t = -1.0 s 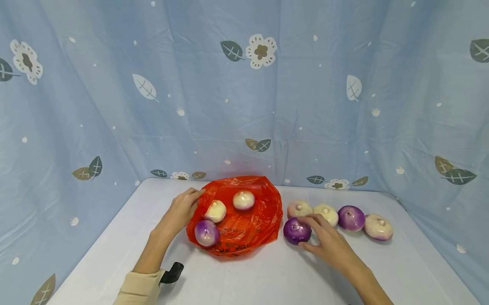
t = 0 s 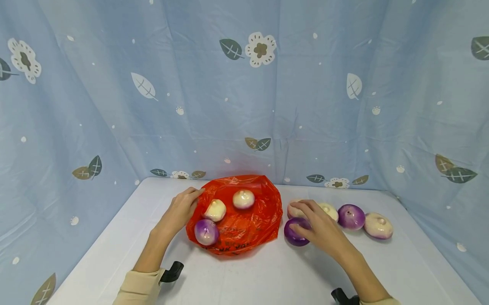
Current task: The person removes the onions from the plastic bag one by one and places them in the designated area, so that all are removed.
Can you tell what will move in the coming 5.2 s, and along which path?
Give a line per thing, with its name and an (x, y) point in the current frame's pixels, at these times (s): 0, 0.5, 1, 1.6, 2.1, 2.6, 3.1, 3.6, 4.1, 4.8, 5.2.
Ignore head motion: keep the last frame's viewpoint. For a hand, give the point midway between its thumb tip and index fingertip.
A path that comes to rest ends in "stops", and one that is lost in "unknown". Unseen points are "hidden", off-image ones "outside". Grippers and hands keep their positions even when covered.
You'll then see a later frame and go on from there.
purple and white onion: (206, 232) (206, 232) (206, 232) (206, 232) (206, 232) (206, 232) (206, 232) (207, 232) (206, 232) (211, 233) (219, 233)
right hand: (290, 219) (281, 212) (265, 215) (243, 228) (228, 234) (214, 234) (207, 237) (203, 236) (201, 235) (208, 236) (216, 236)

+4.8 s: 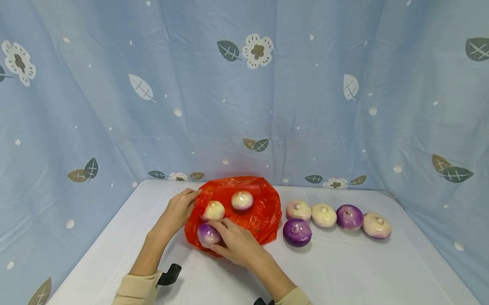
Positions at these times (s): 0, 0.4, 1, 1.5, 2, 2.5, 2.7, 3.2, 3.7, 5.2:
purple and white onion: (209, 235) (217, 235) (233, 232) (242, 228) (249, 225) (258, 221) (262, 219) (275, 215) (288, 212) (319, 216)
right hand: (206, 238) (214, 238) (230, 234) (239, 232) (247, 229) (258, 225) (262, 223) (275, 219) (289, 216) (320, 219)

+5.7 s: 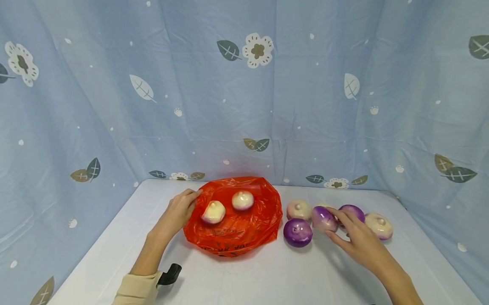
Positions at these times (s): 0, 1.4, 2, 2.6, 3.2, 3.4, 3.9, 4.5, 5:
purple and white onion: (325, 220) (325, 230) (325, 234) (325, 235) stops
right hand: (326, 224) (329, 232) (328, 237) (327, 239) (327, 240) (328, 240) (326, 240) (327, 232) (309, 215)

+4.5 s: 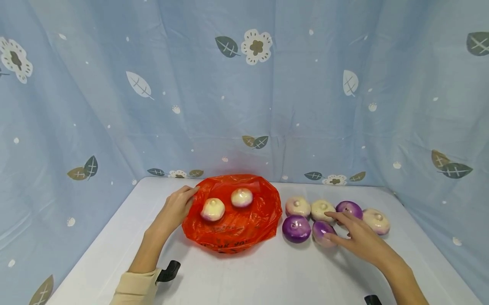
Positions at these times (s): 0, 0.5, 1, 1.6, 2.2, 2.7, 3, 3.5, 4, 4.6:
right hand: (326, 228) (308, 212) (283, 204) (264, 206) (252, 205) (246, 202) (242, 201) stops

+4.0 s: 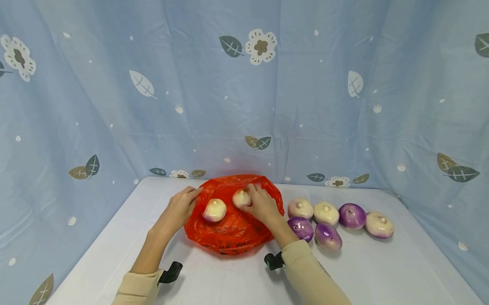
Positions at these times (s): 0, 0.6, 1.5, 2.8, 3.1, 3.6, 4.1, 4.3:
white onion with purple base: (243, 199) (244, 199) (248, 201) (281, 201) (297, 204) (319, 211) (341, 217) (349, 223)
right hand: (240, 201) (241, 201) (246, 203) (283, 206) (299, 209) (323, 216) (344, 223) (351, 227)

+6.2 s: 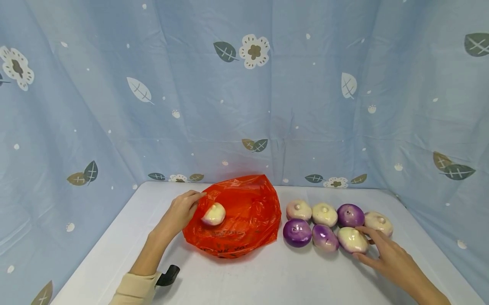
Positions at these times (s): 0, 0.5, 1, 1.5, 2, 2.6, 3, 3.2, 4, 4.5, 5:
right hand: (356, 244) (357, 242) (350, 224) (308, 214) (265, 213) (246, 217) (235, 217) (229, 218) (213, 217) stops

